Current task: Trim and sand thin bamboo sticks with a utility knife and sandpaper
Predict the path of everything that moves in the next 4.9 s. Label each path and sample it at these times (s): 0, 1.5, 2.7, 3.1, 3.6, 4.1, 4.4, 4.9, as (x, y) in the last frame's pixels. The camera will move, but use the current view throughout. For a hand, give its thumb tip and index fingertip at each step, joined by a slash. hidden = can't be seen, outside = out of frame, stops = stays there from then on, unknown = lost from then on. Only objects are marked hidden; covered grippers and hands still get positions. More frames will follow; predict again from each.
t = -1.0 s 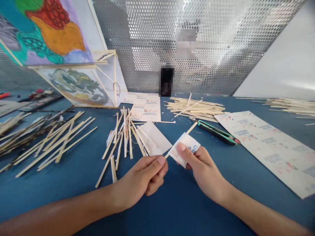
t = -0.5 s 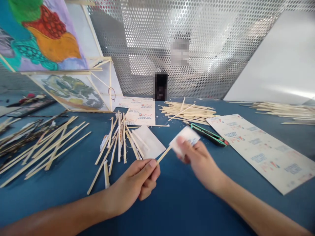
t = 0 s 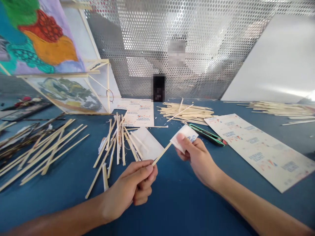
small folded sandpaper piece: (184, 138) (193, 141) (180, 147) (190, 137) (175, 160) (211, 121) (179, 140) (168, 150)
thin bamboo stick: (168, 146) (173, 154) (169, 151) (169, 150) (171, 159) (167, 151) (165, 151) (176, 158)
left hand: (155, 167)/(146, 185) (157, 174)/(148, 190) (157, 161)/(147, 182) (155, 162)/(143, 185) (155, 167)/(149, 195) (153, 164)/(141, 195) (150, 166)/(142, 206) (156, 166)/(153, 202)
right hand: (174, 141)/(177, 161) (179, 144)/(197, 166) (164, 156)/(172, 173) (179, 136)/(189, 155) (164, 173)/(177, 184) (213, 110)/(220, 123) (170, 149)/(193, 155) (197, 142)/(181, 151)

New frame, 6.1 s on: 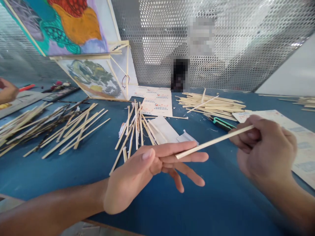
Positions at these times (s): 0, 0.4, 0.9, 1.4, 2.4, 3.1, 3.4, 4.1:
small folded sandpaper piece: (188, 138) (188, 138) (188, 138) (188, 138) (188, 138) (190, 142) (189, 144) (194, 143)
thin bamboo stick: (215, 141) (215, 140) (218, 142) (199, 131) (91, 139) stops
bunch of bamboo sticks with paper scraps: (133, 129) (133, 129) (133, 129) (133, 129) (132, 135) (143, 137) (142, 137) (141, 129)
left hand: (159, 141)/(205, 144) (172, 150)/(191, 141) (170, 152)/(188, 144) (170, 143)/(174, 141) (137, 132)/(130, 117) (142, 124)/(143, 121) (148, 125)/(143, 128) (165, 163)/(165, 169)
right hand: (244, 122)/(263, 140) (251, 124)/(260, 145) (261, 128)/(264, 147) (238, 113)/(249, 136) (201, 137)/(208, 152) (196, 142)/(189, 139) (195, 140)/(191, 133) (200, 140)/(195, 133)

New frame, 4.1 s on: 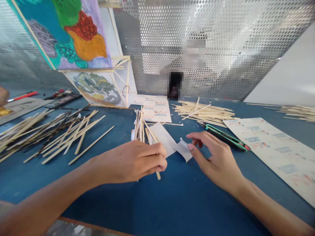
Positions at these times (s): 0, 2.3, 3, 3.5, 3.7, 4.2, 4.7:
flat bamboo stick with paper residue: hidden hidden (171, 191) (181, 192) (188, 184) (175, 175) (178, 160)
narrow bamboo stick: hidden (185, 152) (157, 148) stops
long torn white paper strip: hidden hidden (173, 205) (185, 201) (191, 196) (176, 168) (181, 163)
right hand: (191, 145)/(187, 139) (180, 156)/(168, 143) (176, 165)/(179, 181) (181, 169)/(191, 183) (194, 151)/(201, 163) (182, 199)/(176, 191) (183, 180)/(178, 178)

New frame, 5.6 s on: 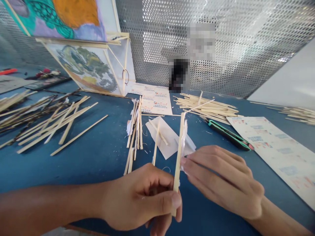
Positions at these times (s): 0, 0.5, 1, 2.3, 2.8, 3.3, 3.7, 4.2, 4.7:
flat bamboo stick with paper residue: (179, 161) (184, 153) (176, 157) (182, 137) (177, 130) (187, 134) (188, 155) (186, 157) (187, 154)
long torn white paper strip: (183, 154) (187, 157) (180, 154) (260, 145) hidden hidden hidden hidden hidden
left hand: (194, 195)/(176, 221) (194, 198)/(170, 217) (192, 208)/(172, 214) (177, 175)/(164, 198) (173, 167)/(169, 184) (171, 186)/(173, 191) (176, 176)/(172, 189) (176, 169)/(174, 186) (174, 169)/(173, 183)
right hand: (190, 169)/(184, 167) (193, 156)/(190, 163) (184, 169)/(180, 172) (313, 118)/(303, 126) unknown

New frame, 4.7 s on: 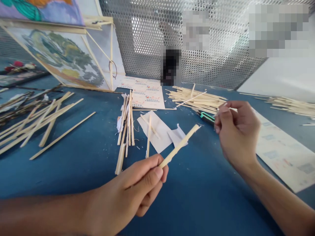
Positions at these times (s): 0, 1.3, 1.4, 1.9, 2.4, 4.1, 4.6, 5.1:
flat bamboo stick with paper residue: (178, 147) (182, 145) (183, 148) (168, 135) (171, 135) (159, 133) (178, 124) (191, 129)
small white paper scrap: hidden (207, 125) (208, 126) (165, 177) (187, 139) hidden hidden hidden
left hand: (164, 164)/(165, 177) (161, 161)/(163, 181) (164, 163)/(167, 184) (160, 153)/(159, 167) (160, 156)/(158, 173) (157, 153)/(169, 151) (161, 177)/(175, 156) (156, 173)/(172, 153)
right hand: (218, 110)/(216, 114) (208, 128)/(207, 125) (211, 130)/(209, 132) (184, 168)/(177, 173) (192, 147)/(187, 140) (133, 170)/(137, 194) unknown

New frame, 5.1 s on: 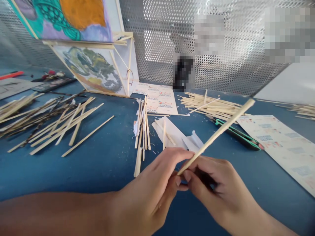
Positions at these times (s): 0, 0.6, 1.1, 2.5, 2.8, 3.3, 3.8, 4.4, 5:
small folded sandpaper piece: (193, 142) (193, 142) (193, 142) (193, 142) (201, 141) (197, 142) (195, 151) (193, 158) (210, 157)
flat bamboo stick with paper residue: (216, 136) (213, 129) (193, 131) (192, 124) (190, 125) (209, 143) (213, 140) (205, 139) (215, 142)
left hand: (180, 179)/(196, 160) (182, 182)/(193, 151) (186, 173)/(191, 151) (174, 149)/(180, 155) (177, 154)/(183, 166) (192, 170)/(189, 193) (185, 159)/(184, 171) (187, 157)/(184, 174) (186, 160)/(181, 186)
right hand: (186, 176)/(189, 190) (180, 176)/(185, 189) (183, 174)/(193, 189) (219, 229)/outside (196, 139)/(210, 145) (193, 145)/(192, 151) (198, 152)/(191, 142) (201, 162)/(187, 163) (207, 151)/(211, 166)

